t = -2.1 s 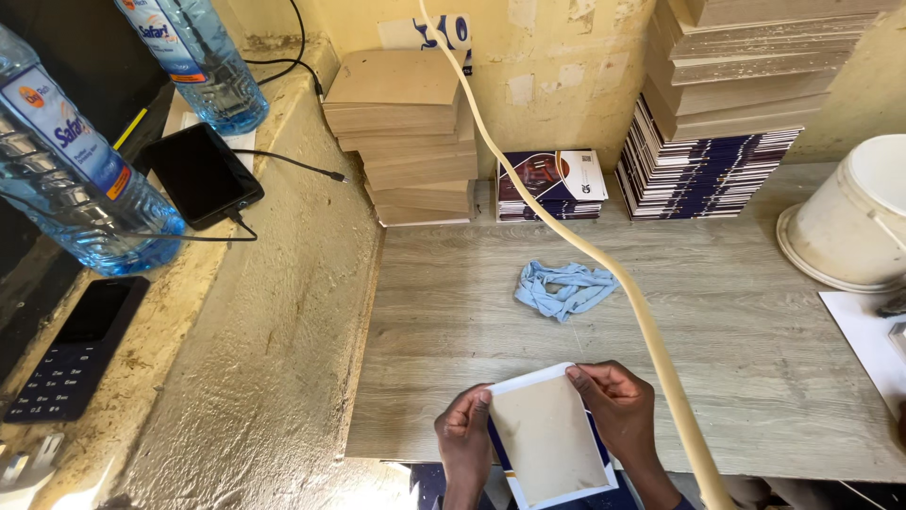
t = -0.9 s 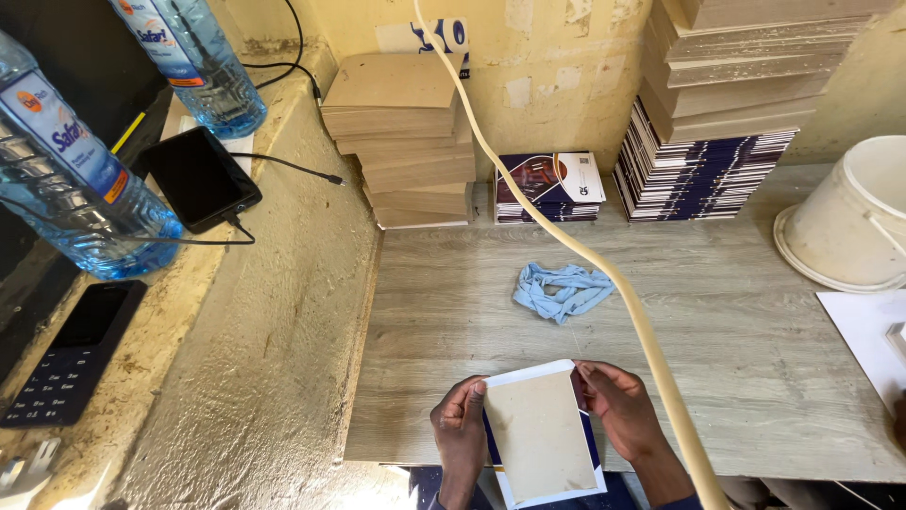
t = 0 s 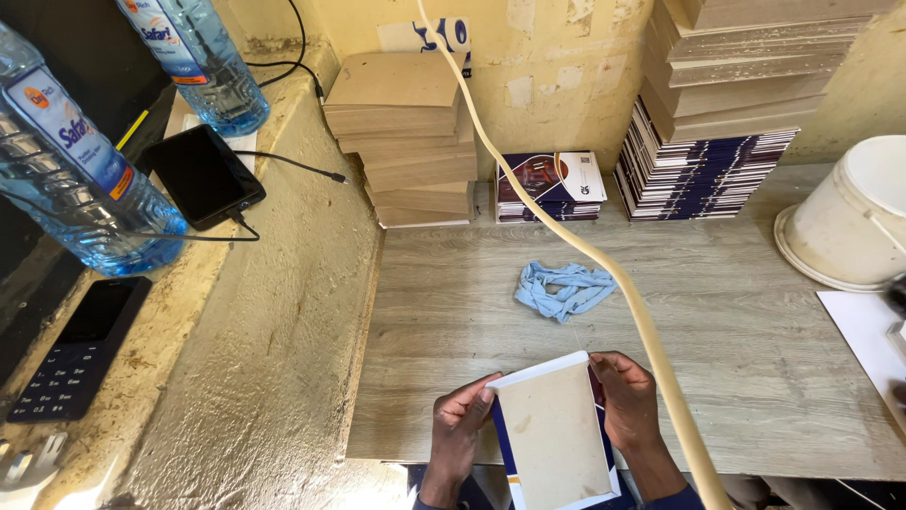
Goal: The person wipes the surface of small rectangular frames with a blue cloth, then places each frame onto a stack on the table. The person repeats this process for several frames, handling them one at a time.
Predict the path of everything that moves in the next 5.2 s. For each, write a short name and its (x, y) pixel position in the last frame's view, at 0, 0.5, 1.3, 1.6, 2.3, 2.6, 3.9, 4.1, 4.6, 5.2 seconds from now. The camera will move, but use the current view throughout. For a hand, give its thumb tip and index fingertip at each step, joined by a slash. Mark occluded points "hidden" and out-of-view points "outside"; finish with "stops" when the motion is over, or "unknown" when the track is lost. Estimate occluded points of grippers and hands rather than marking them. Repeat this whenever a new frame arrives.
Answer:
cardboard frame with navy and white border: (555, 435) (556, 426) (565, 430) (562, 427) (542, 430) (548, 430) (538, 428) stops
light blue cloth: (563, 289) (563, 289) (563, 289) (563, 289) (563, 289) (563, 289) (563, 289) (563, 289) (532, 345) (535, 341)
left hand: (491, 398)/(500, 381) (496, 388)/(497, 410) (504, 390)/(512, 411) (508, 388)/(511, 415) (500, 375)/(501, 374) (507, 375)/(494, 400) (498, 380)/(504, 364) (524, 391)/(517, 358) (514, 398)/(510, 376) (521, 408)/(512, 380)
right hand: (595, 367)/(591, 372) (610, 368)/(603, 374) (615, 368)/(610, 374) (614, 369)/(607, 373) (594, 371)/(593, 401) (596, 368)/(594, 396) (530, 384)/(543, 363) (540, 397)/(552, 391) (556, 379)/(557, 382) (566, 374)/(562, 380)

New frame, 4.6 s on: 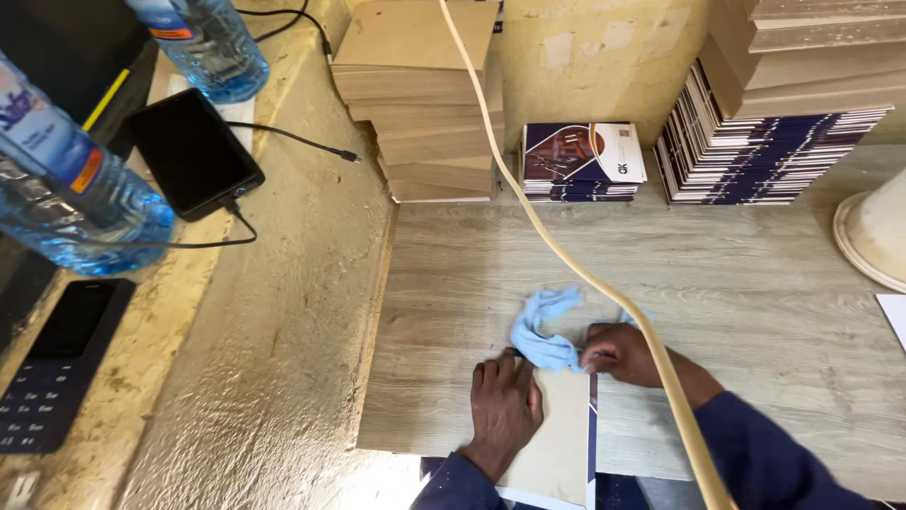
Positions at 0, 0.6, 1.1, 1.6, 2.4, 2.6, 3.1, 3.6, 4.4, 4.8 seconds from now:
cardboard frame with navy and white border: (549, 432) (554, 427) (552, 426) (551, 426) (507, 396) (491, 357) (528, 348) (526, 387) (545, 447) (558, 470)
light blue cloth: (555, 337) (557, 329) (521, 312) (562, 334) (621, 323) (616, 343) (755, 437) stops
left hand: (533, 391)/(530, 368) (538, 398)/(530, 369) (533, 393)/(532, 370) (525, 385)/(536, 371) (464, 451)/(493, 478) (453, 435)/(490, 460) (492, 444)/(528, 437) (485, 403)/(483, 436) (483, 401)/(486, 427) (516, 428)/(535, 426)
right hand: (578, 372)/(578, 375) (588, 365)/(584, 372) (531, 358)/(530, 361) (584, 363)/(581, 369) (624, 334)/(626, 323) (611, 375)/(617, 334) (600, 413)/(588, 443) (598, 463)/(572, 465) (599, 435)/(593, 448) (609, 418)/(576, 430)

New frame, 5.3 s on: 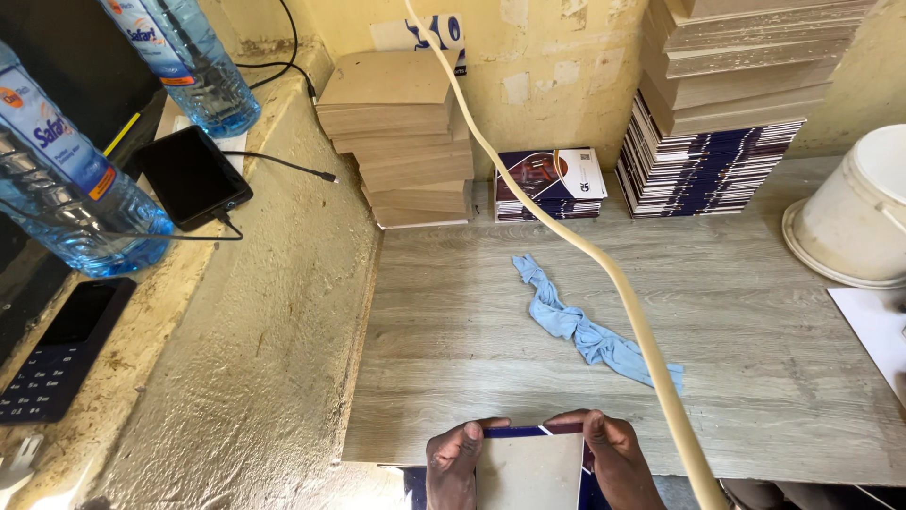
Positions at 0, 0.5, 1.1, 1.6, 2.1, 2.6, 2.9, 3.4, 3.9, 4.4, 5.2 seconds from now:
cardboard frame with navy and white border: (531, 477) (535, 474) (505, 372) (527, 355) (534, 350) (539, 352) (528, 362) (514, 399) (507, 394) (451, 378) (550, 202)
left hand: (482, 433)/(508, 432) (480, 424)/(501, 413) (448, 421)/(469, 434) (487, 437)/(500, 436) (497, 439)/(510, 436) (497, 434)/(518, 441) (490, 434)/(503, 428) (487, 423)/(498, 427) (472, 416)/(476, 395) (463, 417)/(456, 414) (486, 414)/(466, 393)
right hand: (594, 418)/(551, 438) (592, 412)/(559, 427) (607, 440)/(536, 419) (574, 425)/(566, 444) (580, 423)/(557, 429) (586, 419)/(572, 438) (578, 425)/(562, 434) (580, 431)/(566, 418) (575, 470)/(555, 483) (491, 491)/(487, 452) (566, 215)/(564, 224)

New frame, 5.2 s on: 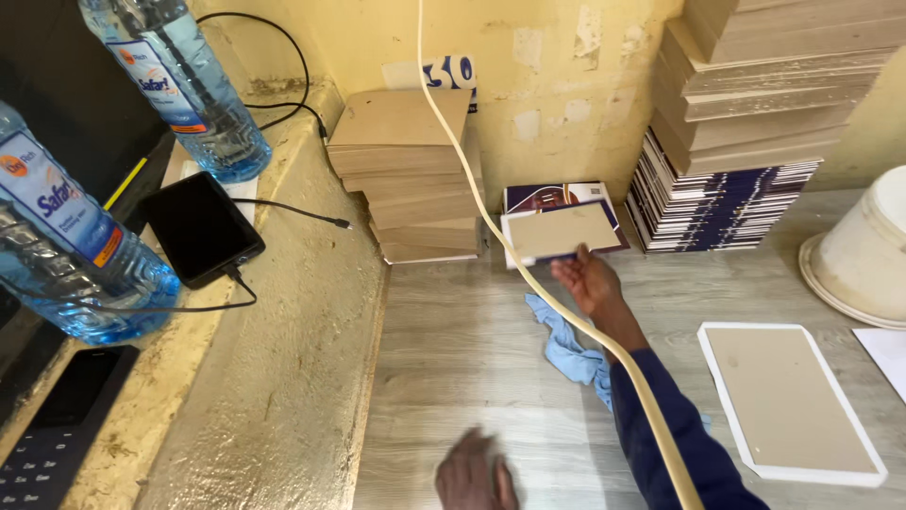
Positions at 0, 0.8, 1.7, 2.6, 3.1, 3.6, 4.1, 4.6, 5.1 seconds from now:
cardboard frame with navy and white border: (562, 234) (563, 207) stops
cardboard frame with white paper flaps: (787, 401) (787, 401) (787, 401) (774, 396) (783, 408) (673, 452) (561, 498) (563, 453) (558, 457)
left hand: (503, 461)/(481, 438) (551, 287)/(540, 277) (611, 326)/(607, 319) (799, 498)/(788, 493) (784, 489)/(777, 479) unknown
right hand: (579, 248)/(576, 257) (614, 206)/(618, 209) (667, 271)/(660, 261) unknown

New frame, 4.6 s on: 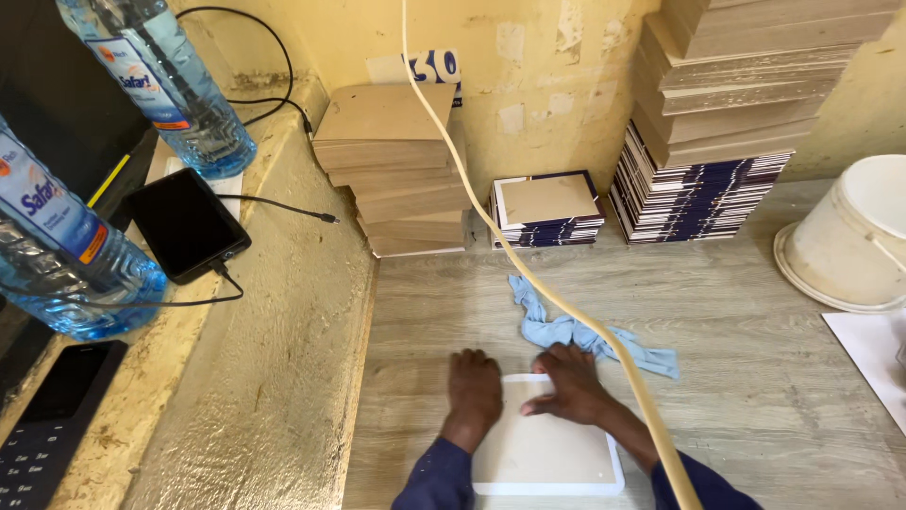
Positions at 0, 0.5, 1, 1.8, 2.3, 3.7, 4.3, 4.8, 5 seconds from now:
cardboard frame with white paper flaps: (545, 435) (538, 435) (538, 435) (539, 435) (538, 432) (521, 466) (533, 462) (531, 424) (526, 425)
light blue cloth: (578, 334) (578, 334) (578, 334) (553, 360) (565, 353) (575, 350) (601, 333) stops
left hand: (494, 399)/(493, 381) (525, 412)/(516, 378) (517, 420)/(512, 382) (519, 423)/(517, 382) (518, 421)/(521, 387) outside/(530, 509) (486, 436)/(479, 426) (475, 390)/(469, 391) (488, 410)/(493, 382)
right hand: (525, 419)/(543, 387) (535, 425)/(532, 402) (545, 407)/(553, 390) (565, 392)/(575, 398) (568, 393)/(567, 389) (601, 389)/(573, 390) (560, 428)/(563, 430) (512, 417)/(527, 373) (501, 406)/(505, 389)

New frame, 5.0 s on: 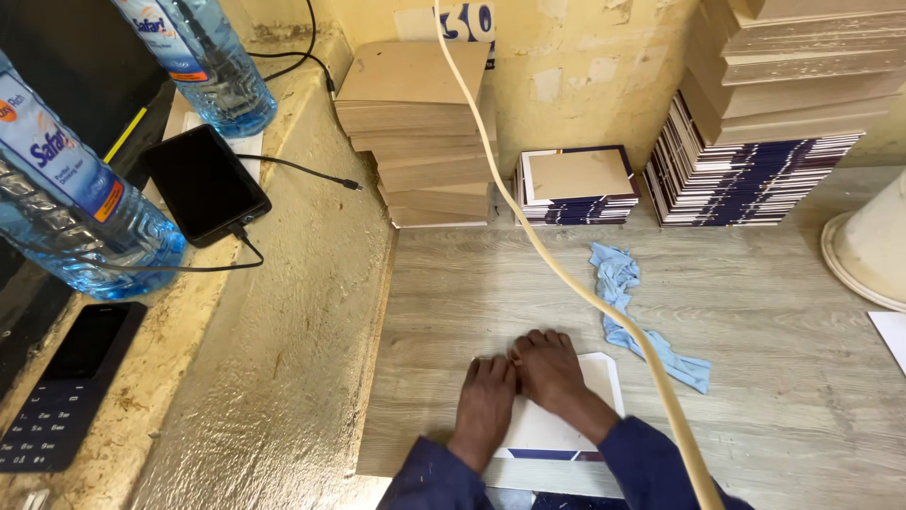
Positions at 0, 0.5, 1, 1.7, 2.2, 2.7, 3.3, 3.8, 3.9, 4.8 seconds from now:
cardboard frame with white paper flaps: (545, 408) (552, 407) (548, 418) (557, 433) (556, 433) (541, 453) (568, 457) (571, 457) (570, 460) (557, 457)
light blue cloth: (624, 320) (624, 320) (624, 320) (578, 345) (578, 357) (631, 300) stops
left hand: (505, 390)/(512, 362) (530, 398)/(526, 368) (536, 401)/(540, 368) (541, 418)/(548, 385) (541, 424)/(542, 418) outside (507, 412)/(530, 405) (510, 410)/(515, 401) (513, 409)/(517, 402) (505, 399)/(508, 391)
right hand: (519, 386)/(524, 370) (539, 399)/(548, 364) (561, 401)/(576, 379) (591, 384)/(606, 394) (618, 401)/(618, 400) (558, 422)/(560, 429) (606, 417)/(584, 408) (605, 406)/(603, 416) (607, 407)/(608, 390) (609, 395)/(597, 387)

